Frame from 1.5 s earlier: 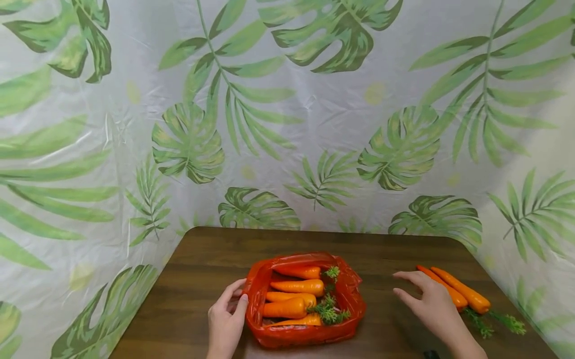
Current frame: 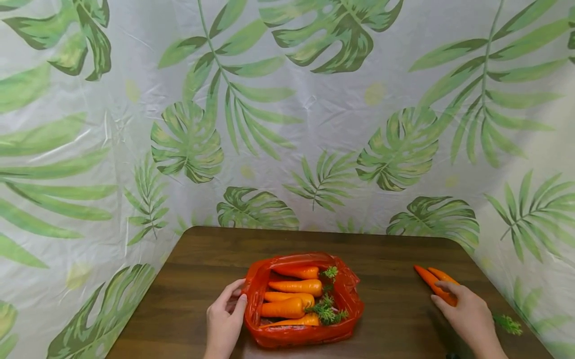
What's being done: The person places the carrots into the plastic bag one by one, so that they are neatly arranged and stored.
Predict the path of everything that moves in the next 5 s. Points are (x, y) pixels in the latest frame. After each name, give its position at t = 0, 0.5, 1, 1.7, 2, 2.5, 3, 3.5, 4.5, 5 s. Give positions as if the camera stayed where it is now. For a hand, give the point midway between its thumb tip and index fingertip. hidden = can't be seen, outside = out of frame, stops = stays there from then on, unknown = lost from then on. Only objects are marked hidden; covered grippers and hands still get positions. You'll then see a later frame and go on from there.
dark orange carrot: (438, 285) (440, 287) (441, 287) (438, 288) (431, 297) (430, 297) (431, 289) (425, 282) (401, 271) (386, 268)
right hand: (433, 286) (439, 286) (443, 287) (443, 293) (438, 297) (439, 302) (438, 293) (432, 286) (408, 277) (395, 272)

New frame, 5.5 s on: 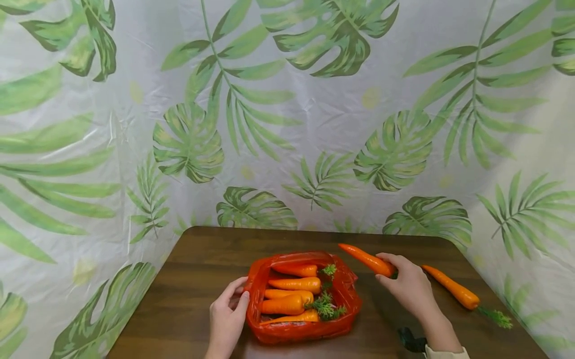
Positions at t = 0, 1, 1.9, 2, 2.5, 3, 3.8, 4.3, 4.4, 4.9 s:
dark orange carrot: (369, 260) (336, 262) (308, 270) (308, 271) (296, 280) (290, 282) stops
right hand: (378, 264) (346, 266) (325, 272) (323, 274) (312, 277) (304, 280) (302, 281) (306, 276) (309, 275) (330, 273)

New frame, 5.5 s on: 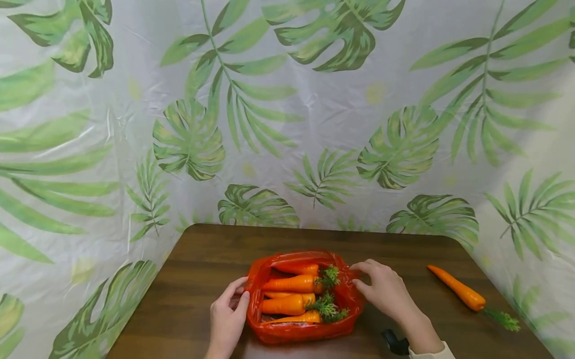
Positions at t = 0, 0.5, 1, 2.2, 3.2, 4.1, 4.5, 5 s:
light orange carrot: (459, 287) (459, 287) (459, 287) (459, 287) (454, 282) (454, 283) (449, 285) (446, 286)
right hand: (353, 275) (373, 278) (389, 279) (436, 274) (451, 279) (460, 287) (458, 289) (454, 288)

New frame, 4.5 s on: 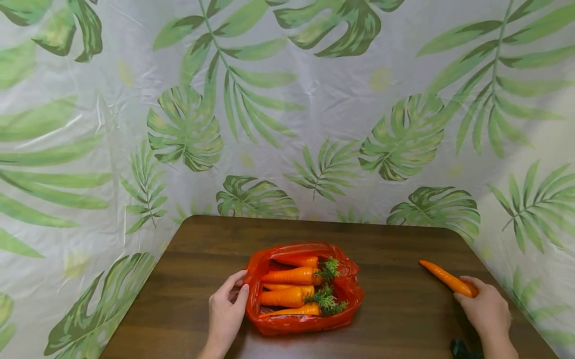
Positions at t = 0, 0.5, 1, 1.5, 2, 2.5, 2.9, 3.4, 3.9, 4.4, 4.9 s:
light orange carrot: (450, 280) (447, 281) (440, 278) (427, 275) (416, 272) (405, 270) (396, 267) (389, 262) (371, 263) (355, 260) (338, 263)
right hand: (458, 282) (454, 282) (447, 279) (434, 277) (423, 275) (412, 273) (404, 270) (397, 264) (380, 264) (366, 262) (350, 264)

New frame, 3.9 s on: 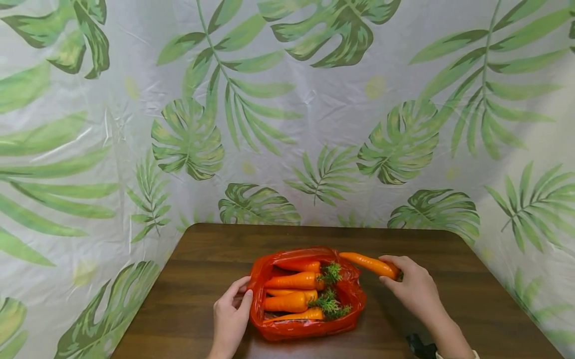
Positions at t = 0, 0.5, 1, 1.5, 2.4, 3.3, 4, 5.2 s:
light orange carrot: (371, 263) (356, 262) (340, 265) (319, 272) (301, 281) (296, 287) (294, 288) (290, 290)
right hand: (381, 266) (367, 265) (352, 267) (333, 273) (314, 281) (309, 284) (306, 285) (302, 289)

